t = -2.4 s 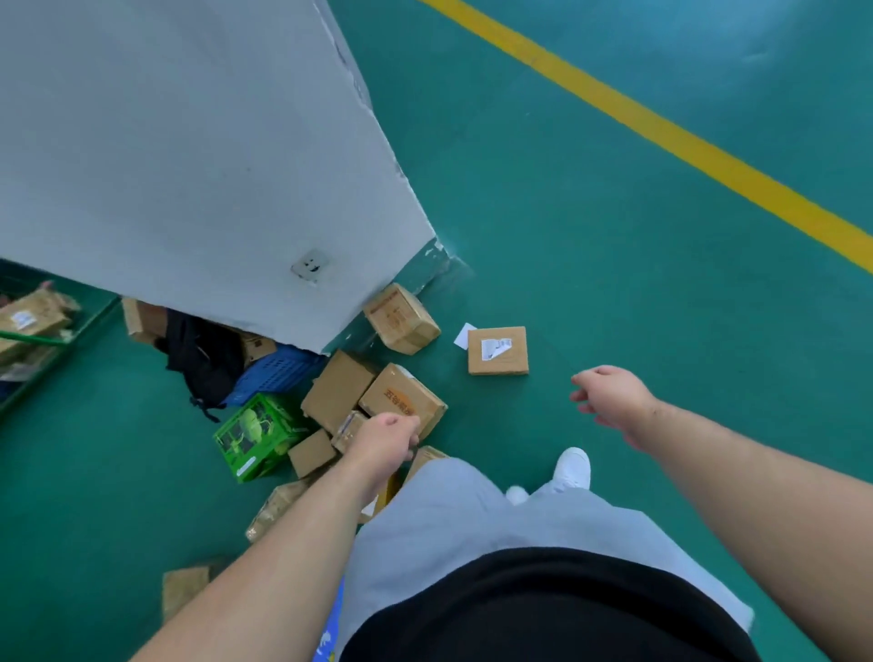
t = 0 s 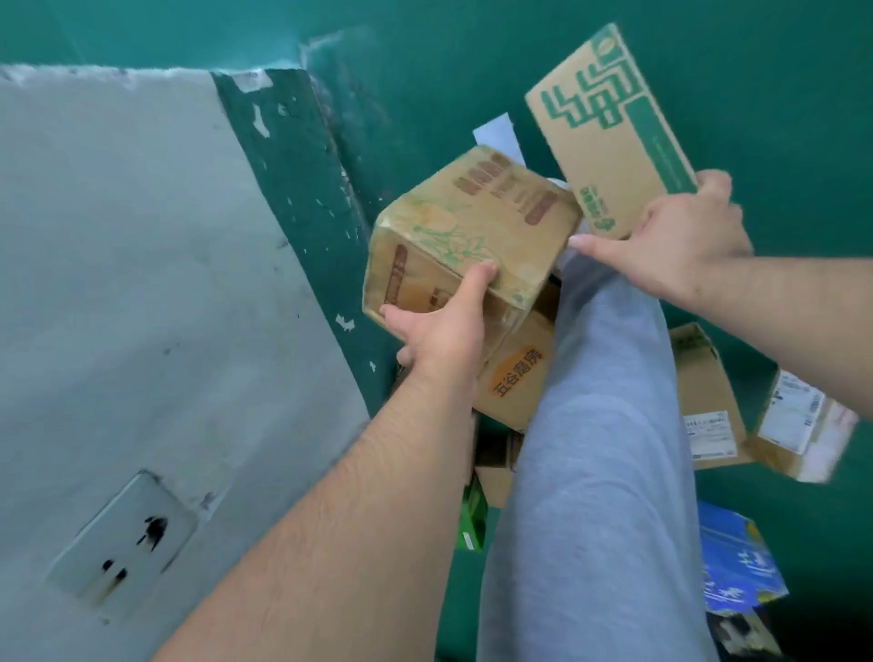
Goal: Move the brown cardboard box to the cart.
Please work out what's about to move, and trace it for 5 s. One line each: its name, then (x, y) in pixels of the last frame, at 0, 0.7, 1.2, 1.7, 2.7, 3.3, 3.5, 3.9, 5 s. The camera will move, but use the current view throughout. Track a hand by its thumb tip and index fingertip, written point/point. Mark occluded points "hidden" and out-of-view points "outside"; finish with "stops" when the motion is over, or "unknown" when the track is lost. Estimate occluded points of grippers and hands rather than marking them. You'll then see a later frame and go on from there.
brown cardboard box with maroon lettering: (468, 246) (530, 227) (638, 236) hidden hidden hidden hidden hidden outside
small cardboard box with green print and peeling label: (611, 134) (738, 132) (863, 130) hidden hidden hidden hidden outside outside
left hand: (502, 253)/(389, 308) (545, 258)/(420, 249) (726, 272)/(485, 223) unknown

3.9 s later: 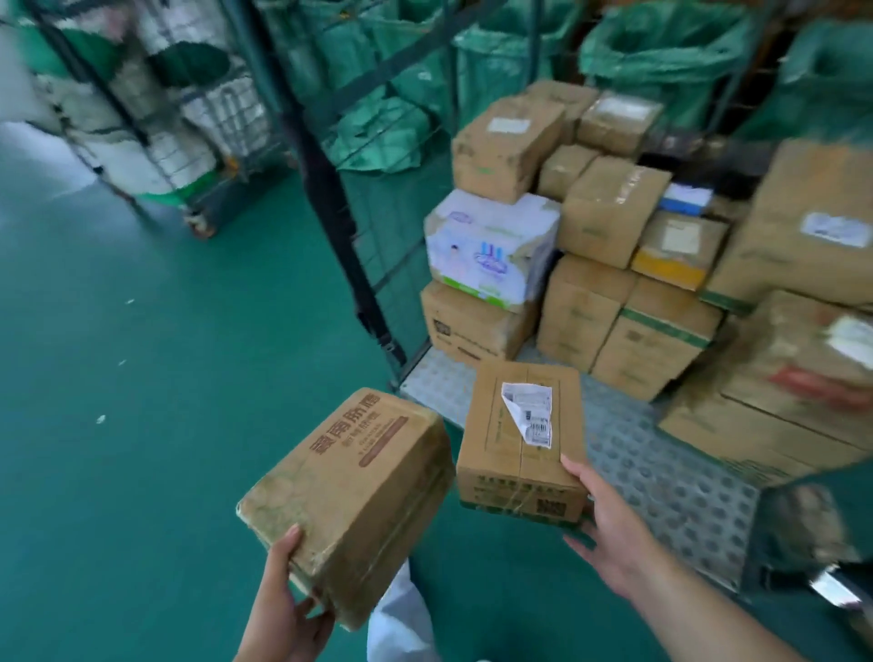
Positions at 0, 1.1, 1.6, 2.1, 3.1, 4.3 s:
brown cardboard box with maroon lettering: (352, 494) (542, 238) (579, 216) (614, 196) (838, 144) outside
small cardboard box with green print and peeling label: (524, 440) (662, 342) (678, 250) (678, 229) (642, 219) (642, 219)
left hand: (311, 528)/(326, 536) (517, 229)/(522, 259) unknown
right hand: (562, 461)/(547, 472) (689, 305)/(682, 348) (742, 208)/(727, 241) (723, 221)/(709, 232) outside outside

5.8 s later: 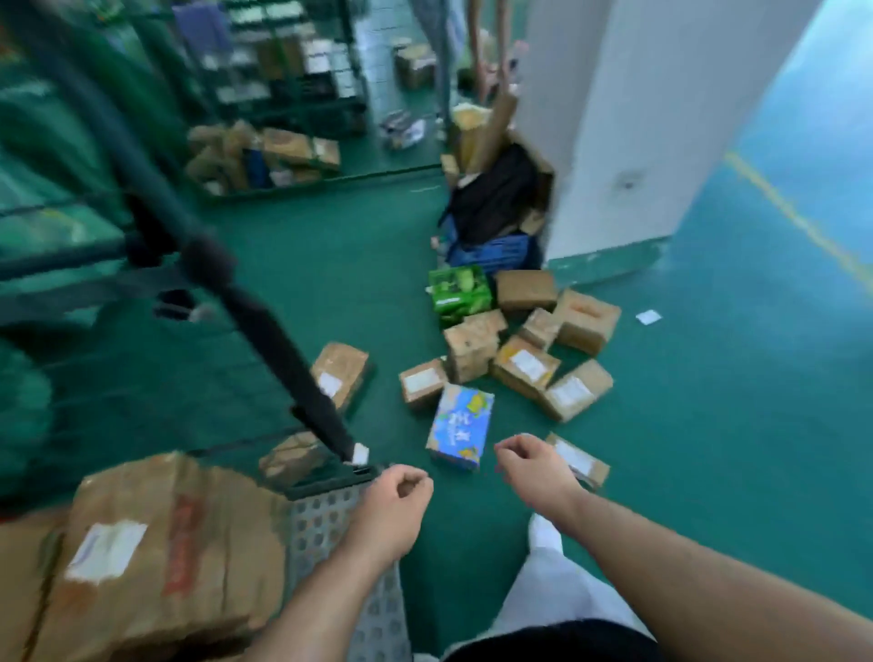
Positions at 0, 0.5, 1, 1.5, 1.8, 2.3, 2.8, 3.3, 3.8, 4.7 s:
cardboard box with yellow tape: (525, 366) (525, 366) (525, 366) (525, 366) (525, 366) (530, 364) (536, 369) (546, 376) (585, 382) outside
long cardboard box with white label: (577, 389) (577, 389) (577, 389) (577, 389) (577, 389) (577, 389) (578, 381) (592, 387) (642, 412) outside
left hand: (429, 485)/(431, 487) (636, 387)/(627, 387) (607, 345)/(604, 350) (550, 315)/(548, 316) (529, 337)/(524, 341) (522, 355)/(522, 354) (532, 353)/(529, 356) (553, 350)/(534, 353) (581, 350)/(578, 362) outside
right hand: (502, 455)/(496, 459) (731, 406)/(718, 408) (701, 375)/(693, 381) (623, 364)/(617, 369) (579, 374)/(578, 381) (569, 387)/(572, 406) (568, 381)/(585, 403) (574, 397)/(590, 420) (639, 442)/(626, 440) outside

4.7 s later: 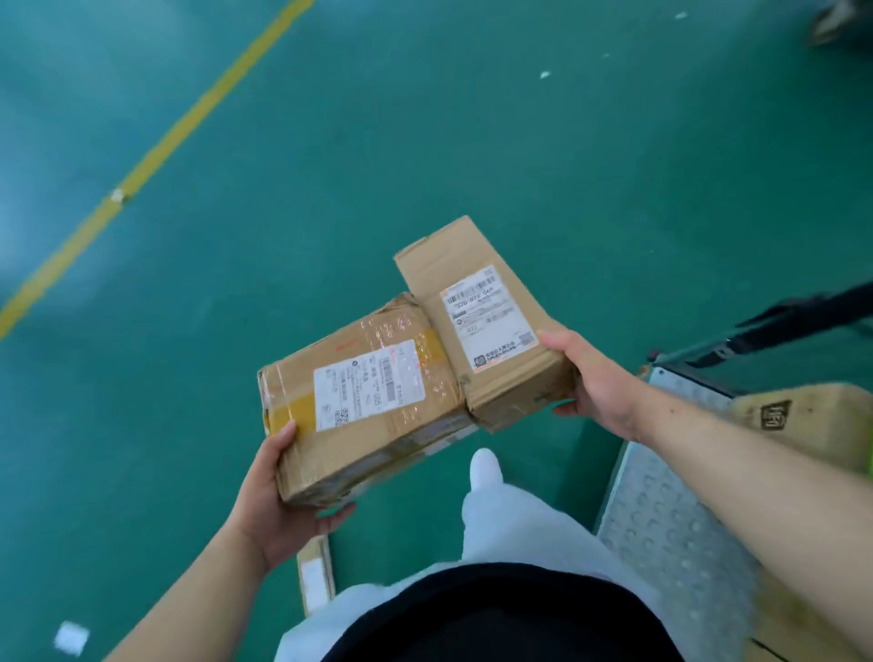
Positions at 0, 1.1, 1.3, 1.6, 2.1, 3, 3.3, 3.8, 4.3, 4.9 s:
cardboard box with yellow tape: (366, 403) (732, 592) outside outside outside outside outside outside outside outside
long cardboard box with white label: (480, 321) outside outside outside outside outside outside stops
left hand: (299, 429)/(334, 436) (747, 535)/(708, 538) (845, 641)/(791, 632) outside outside outside outside outside outside outside
right hand: (544, 330)/(521, 321) outside outside outside outside outside outside outside outside outside

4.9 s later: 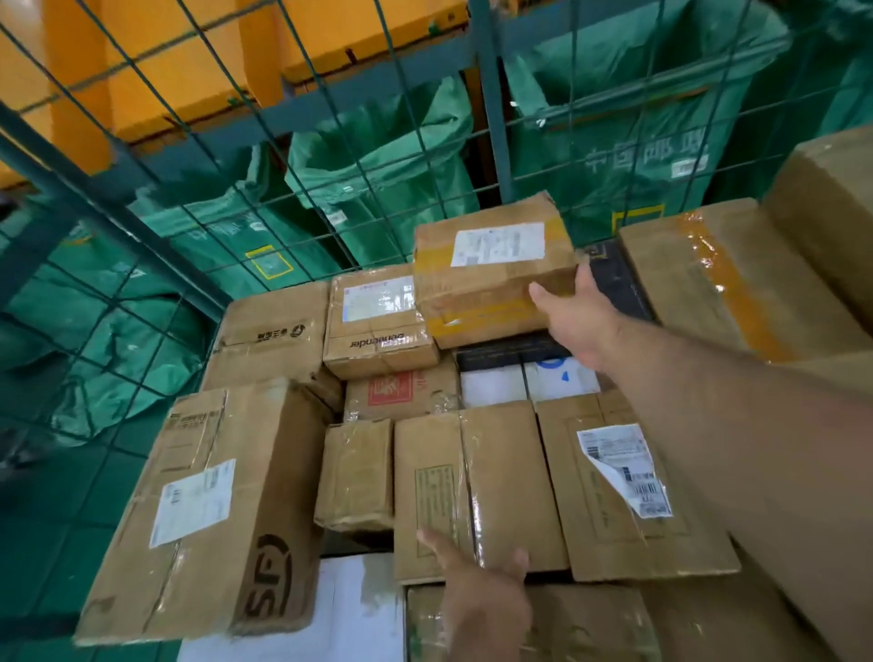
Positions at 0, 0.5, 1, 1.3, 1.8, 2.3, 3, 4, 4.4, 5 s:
left hand: (513, 539)/(411, 524) (512, 544)/(411, 527) outside unknown
right hand: (527, 279)/(581, 260) (639, 579)/(640, 519) outside unknown

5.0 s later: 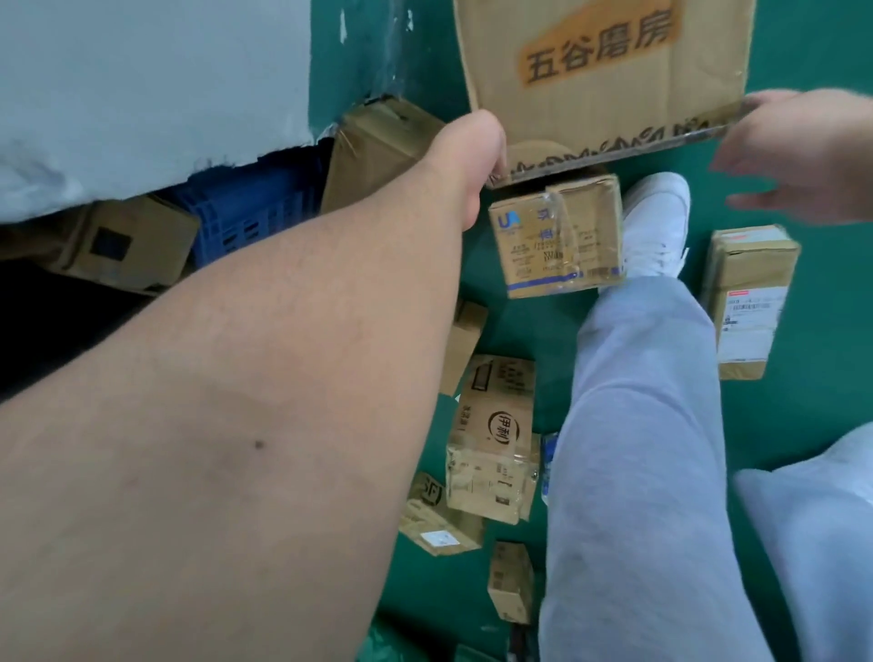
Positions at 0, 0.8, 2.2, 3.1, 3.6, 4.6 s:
brown cardboard box with orange logo: (604, 75) hidden hidden outside outside outside

